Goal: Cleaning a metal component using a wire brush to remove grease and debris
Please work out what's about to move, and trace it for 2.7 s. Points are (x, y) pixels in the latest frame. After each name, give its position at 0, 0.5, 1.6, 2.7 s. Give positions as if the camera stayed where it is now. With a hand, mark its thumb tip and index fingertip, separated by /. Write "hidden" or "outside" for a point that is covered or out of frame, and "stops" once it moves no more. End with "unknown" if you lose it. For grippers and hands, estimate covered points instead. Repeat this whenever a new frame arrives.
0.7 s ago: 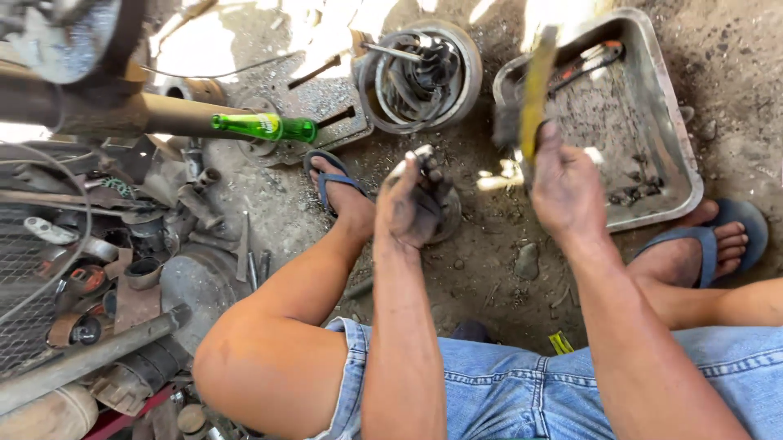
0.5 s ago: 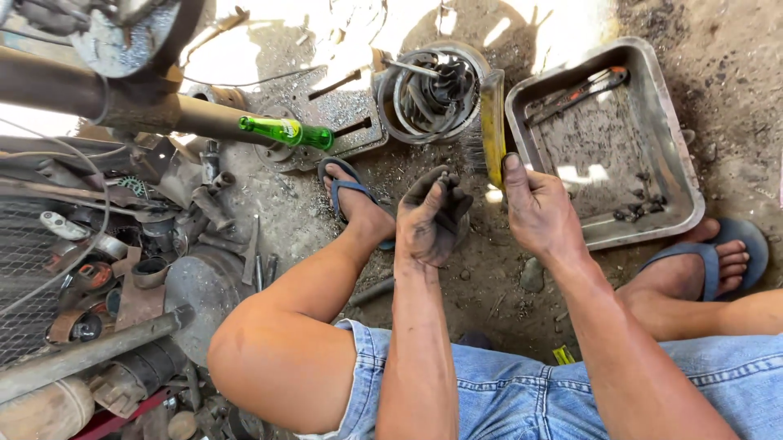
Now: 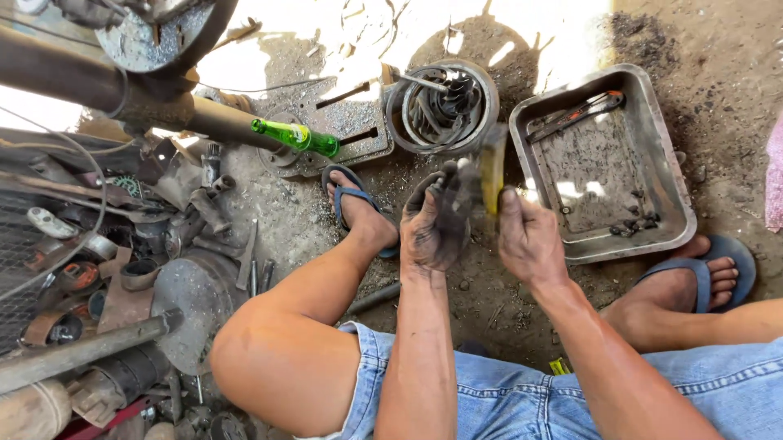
yellow wire brush: (489, 174) (477, 168) (492, 170) (665, 112)
small greasy metal part: (453, 171) (462, 189) (463, 190) (531, 212)
left hand: (435, 183)/(441, 171) (456, 191)/(458, 178) (464, 195)/(464, 181) (543, 222)/(543, 211)
right hand: (510, 195)/(498, 235) (508, 189)/(501, 224) (510, 189)/(495, 233) (638, 154)/(623, 153)

